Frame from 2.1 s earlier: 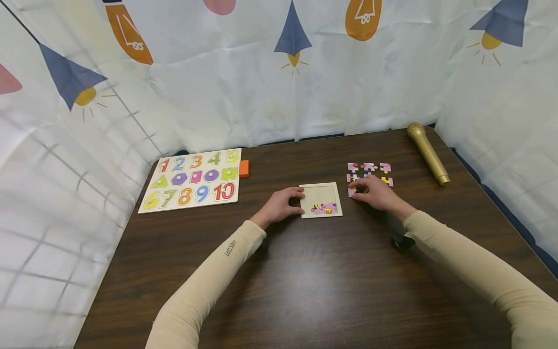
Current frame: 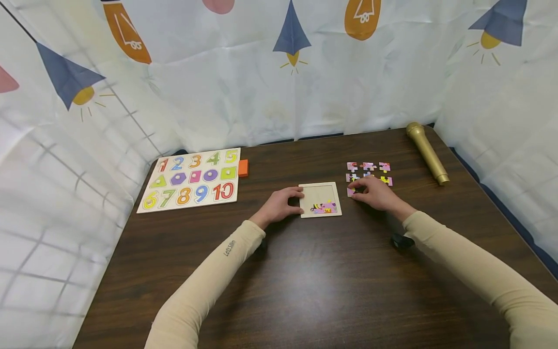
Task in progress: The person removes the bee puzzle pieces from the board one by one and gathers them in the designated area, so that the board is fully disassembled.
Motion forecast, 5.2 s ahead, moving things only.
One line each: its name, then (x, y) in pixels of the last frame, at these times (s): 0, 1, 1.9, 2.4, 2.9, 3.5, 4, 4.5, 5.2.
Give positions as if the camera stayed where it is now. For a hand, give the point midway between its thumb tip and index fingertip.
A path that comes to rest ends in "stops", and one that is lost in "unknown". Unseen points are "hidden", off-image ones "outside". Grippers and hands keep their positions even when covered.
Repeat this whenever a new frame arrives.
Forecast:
right hand: (344, 193) (309, 210) (307, 211) (307, 211) (307, 211) (308, 211) (308, 210) (308, 209) (314, 203)

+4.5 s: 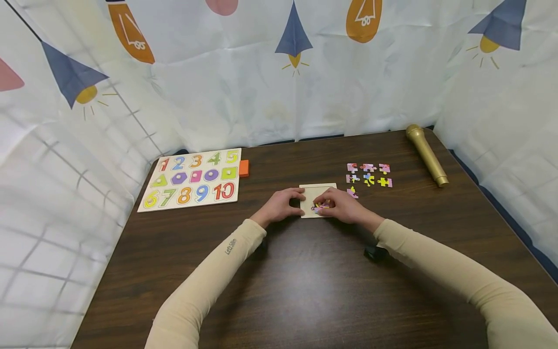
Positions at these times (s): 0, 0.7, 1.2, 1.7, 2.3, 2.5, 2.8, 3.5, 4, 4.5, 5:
pink edge puzzle piece with bee stripes: (318, 208) (322, 202) (358, 192) (369, 194) stops
right hand: (309, 209) (314, 203) (350, 192) (362, 193) (362, 195) (362, 194) (363, 195) (363, 194) (358, 191) (331, 203) (326, 207)

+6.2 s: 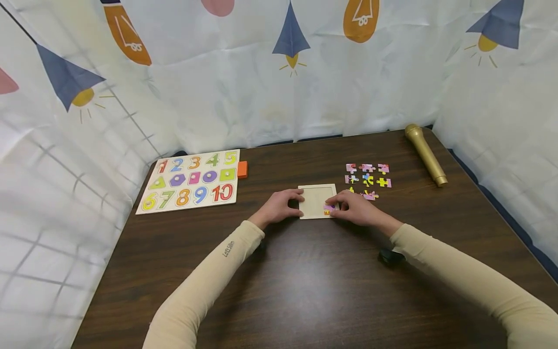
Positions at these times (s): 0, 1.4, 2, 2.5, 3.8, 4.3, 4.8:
pink corner puzzle piece with yellow patch: (329, 209) (329, 210) (329, 210) (329, 210) (382, 194) (389, 195) hidden
right hand: (321, 211) (319, 213) (319, 213) (319, 213) (375, 194) (379, 197) unknown

